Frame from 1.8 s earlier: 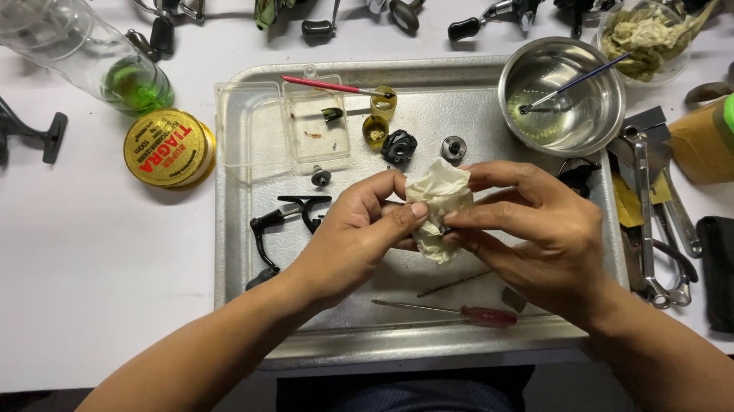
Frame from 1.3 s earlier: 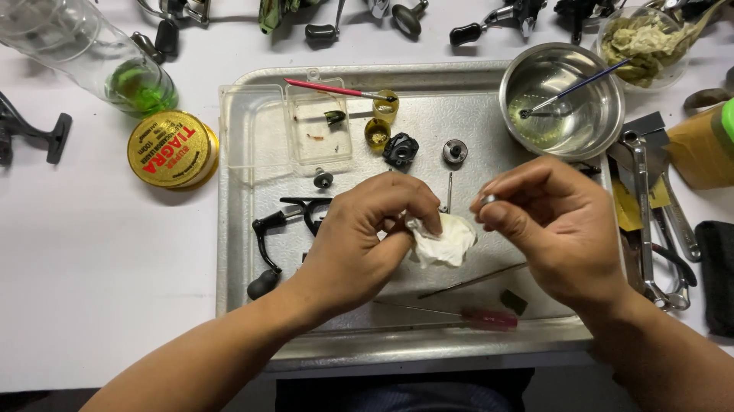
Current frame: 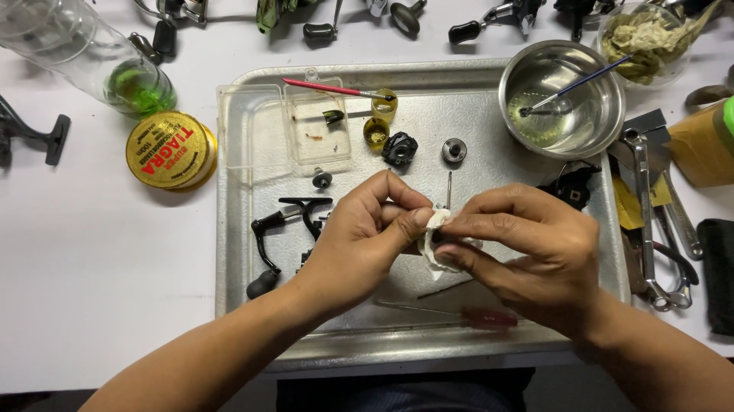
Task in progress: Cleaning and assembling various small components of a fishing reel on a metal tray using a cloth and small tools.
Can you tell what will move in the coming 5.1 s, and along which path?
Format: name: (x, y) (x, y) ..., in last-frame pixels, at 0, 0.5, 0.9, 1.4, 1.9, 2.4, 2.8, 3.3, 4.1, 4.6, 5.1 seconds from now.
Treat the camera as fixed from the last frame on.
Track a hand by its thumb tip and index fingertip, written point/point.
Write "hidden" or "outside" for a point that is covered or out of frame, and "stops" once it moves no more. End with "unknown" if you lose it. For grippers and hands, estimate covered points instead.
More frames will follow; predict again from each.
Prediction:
crumpled white cloth: (437, 238) (395, 208) (374, 208) (385, 216) (394, 218) (424, 215) (433, 244) (430, 233) (433, 242) (434, 242) (395, 187)
small round bearing: (437, 236) (511, 177) (466, 195) (424, 211) stops
small silver slider block: (440, 209) (440, 209) (440, 209) (440, 209) (438, 212) (451, 223) hidden hidden (458, 232) (451, 213) (446, 199)
left hand: (428, 214)/(423, 219) (386, 189)/(384, 167) (373, 173)/(368, 156) (386, 183)/(382, 164) (397, 190)/(390, 171) (420, 208)/(414, 178) (435, 230)/(409, 213) (434, 222)/(424, 215) (442, 236)/(435, 223) (439, 237)/(431, 228) (381, 191)/(369, 173)
right hand: (436, 246)/(444, 224) (516, 177)/(521, 181) (448, 211)/(454, 202) (446, 206)/(441, 195) (441, 216)/(446, 206) (455, 229)/(460, 223) (448, 243)/(450, 208) (454, 250)/(448, 223) (464, 250)/(477, 222) (449, 236)/(449, 218) (448, 204)/(456, 191)

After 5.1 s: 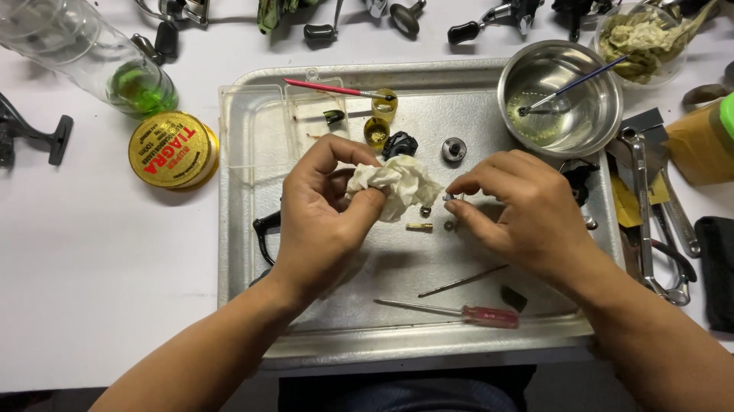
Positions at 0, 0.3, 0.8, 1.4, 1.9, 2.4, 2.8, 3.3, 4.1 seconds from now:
crumpled white cloth: (398, 185) (390, 191) (414, 211) (430, 245) (427, 237) (432, 229) (443, 233) (430, 239) (425, 234)
left hand: (384, 190)/(373, 171) (381, 190)/(373, 175) (403, 202)/(404, 192) (443, 249)/(428, 233) (427, 226)/(423, 211) (427, 227)/(418, 212) (454, 259)/(438, 221) (446, 244)/(420, 221) (436, 223)/(418, 206)
right hand: (450, 203)/(457, 190) (450, 201)/(451, 182) (451, 228)/(455, 222) (447, 243)/(456, 238) (445, 261)/(448, 220) (450, 262)/(448, 201) (460, 228)/(459, 219) (459, 235)/(456, 217) (443, 236)/(450, 223)

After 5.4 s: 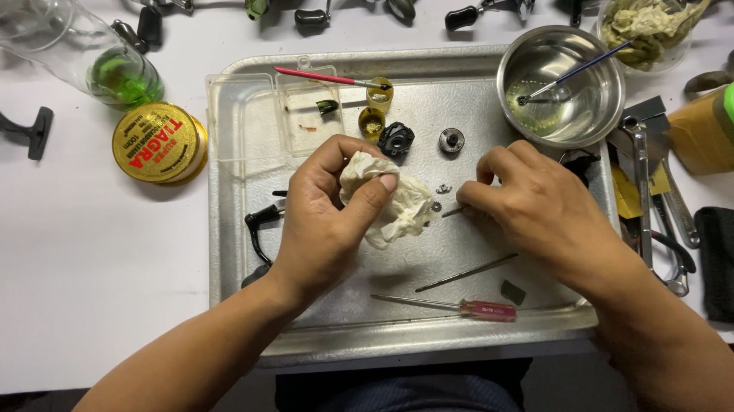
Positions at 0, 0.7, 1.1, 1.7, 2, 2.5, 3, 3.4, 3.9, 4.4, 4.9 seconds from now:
crumpled white cloth: (392, 200) (429, 255) (429, 225) (446, 204) (444, 209) (436, 263) (448, 280) (448, 275) (448, 277) (438, 251) (426, 216)
thin metal shaft: (454, 211) hidden hidden (442, 209) (443, 212) (463, 224) (463, 247) (460, 243) (462, 242) (440, 248) (441, 210)
left hand: (394, 180)/(382, 172) (442, 241)/(442, 234) (441, 244)/(427, 235) (445, 232)/(416, 222) (447, 237)/(418, 220) (453, 261)/(424, 214) (457, 268)/(428, 221) (452, 262)/(423, 215) (453, 262)/(426, 218) (445, 246)/(415, 209) (440, 225)/(401, 208)
right hand: (491, 194)/(472, 191) (444, 247)/(462, 244) (454, 236)/(461, 232) (454, 239)/(486, 224) (451, 248)/(491, 236) (456, 234)/(454, 235) (468, 231)/(473, 226) (476, 217)/(463, 220) (476, 223)/(466, 220) (477, 198)/(466, 192) (431, 254)/(449, 252)

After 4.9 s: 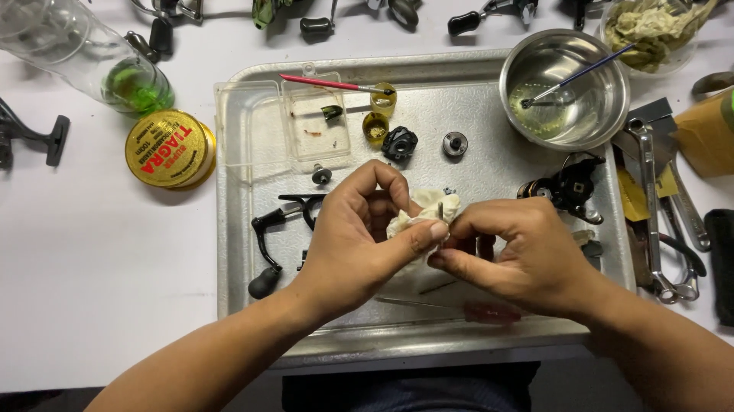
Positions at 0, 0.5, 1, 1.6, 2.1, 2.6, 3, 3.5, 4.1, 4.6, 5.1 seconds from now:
crumpled white cloth: (425, 220) (389, 193) (384, 264) (379, 335) (429, 329) hidden hidden hidden hidden (405, 253) (412, 251)
thin metal shaft: (440, 214) (537, 151) (525, 150) (444, 233) (451, 226) stops
left hand: (440, 228)/(401, 212) (370, 158)/(345, 152) (387, 335)/(418, 341) (373, 336)/(389, 320) (414, 309)/(435, 323) (457, 367)/(474, 337) (437, 362)/(412, 371) (451, 335)/(502, 302) (444, 359)/(490, 335) (336, 242)/(382, 243) (384, 256)/(404, 235)
right hand: (432, 258)/(450, 255) (505, 194)/(526, 195) (517, 179)/(510, 170) (463, 230)/(469, 227) (426, 329)/(397, 286) (420, 410)/(370, 358) (441, 341)/(462, 342) (438, 375)/(421, 287) (503, 308)/(472, 271) (395, 353)/(348, 294) (497, 253)/(480, 232)

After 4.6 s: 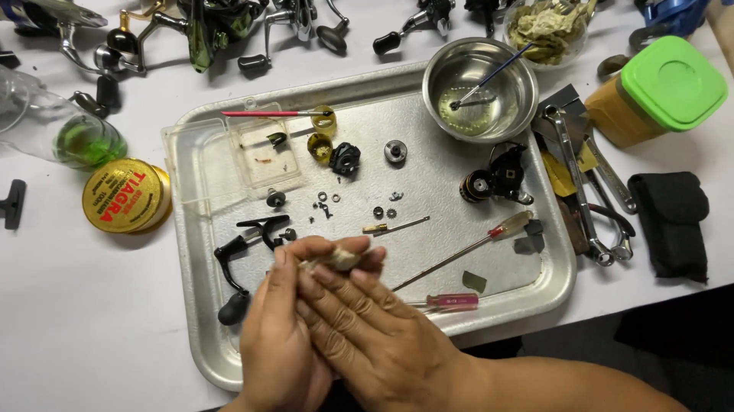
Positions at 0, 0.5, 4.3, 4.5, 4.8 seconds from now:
crumpled white cloth: (341, 259) (343, 256) (473, 283) stops
black fishing reel body: (271, 237) (271, 237) (270, 271) (290, 296) (333, 297)
left hand: (281, 258)/(325, 253) (321, 264)/(339, 242) (267, 300)/(255, 265) (285, 333)/(277, 289) (328, 332)/(320, 292)
right hand: (340, 351)/(294, 305) (415, 245)/(403, 229) unknown

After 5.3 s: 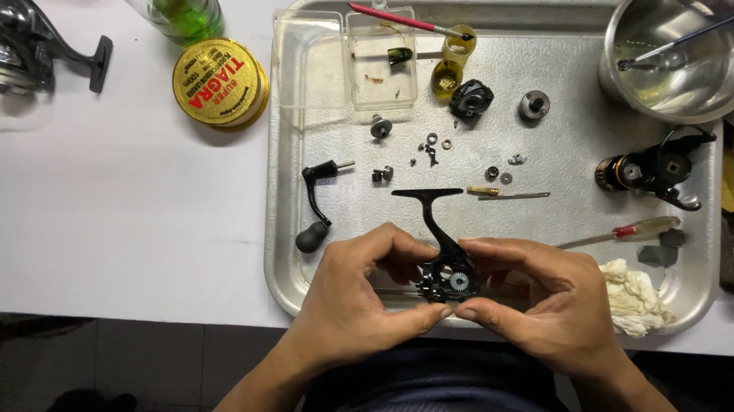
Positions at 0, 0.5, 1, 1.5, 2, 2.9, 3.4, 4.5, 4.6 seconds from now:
black fishing reel body: (450, 268) (450, 272) (450, 273) (450, 273) (450, 273) (452, 276) (450, 269) (436, 251) (435, 250)
brass pinion gear: (483, 191) (483, 191) (483, 191) (483, 191) (483, 191) (483, 191) (483, 191) (473, 192) (475, 208)
left hand: (445, 305)/(434, 258) (448, 309)/(437, 262) (450, 311)/(436, 263) (449, 310)/(437, 263) (448, 310)/(437, 263) (446, 311)/(438, 263) (449, 307)/(441, 253) (442, 285)/(420, 249) (442, 284)/(419, 248)
right hand: (458, 312)/(464, 246) (459, 314)/(466, 251) (459, 312)/(465, 250) (460, 310)/(465, 251) (459, 313)/(465, 251) (461, 317)/(469, 254) (469, 307)/(470, 249) (477, 209)/(483, 188) (478, 211)/(490, 205)

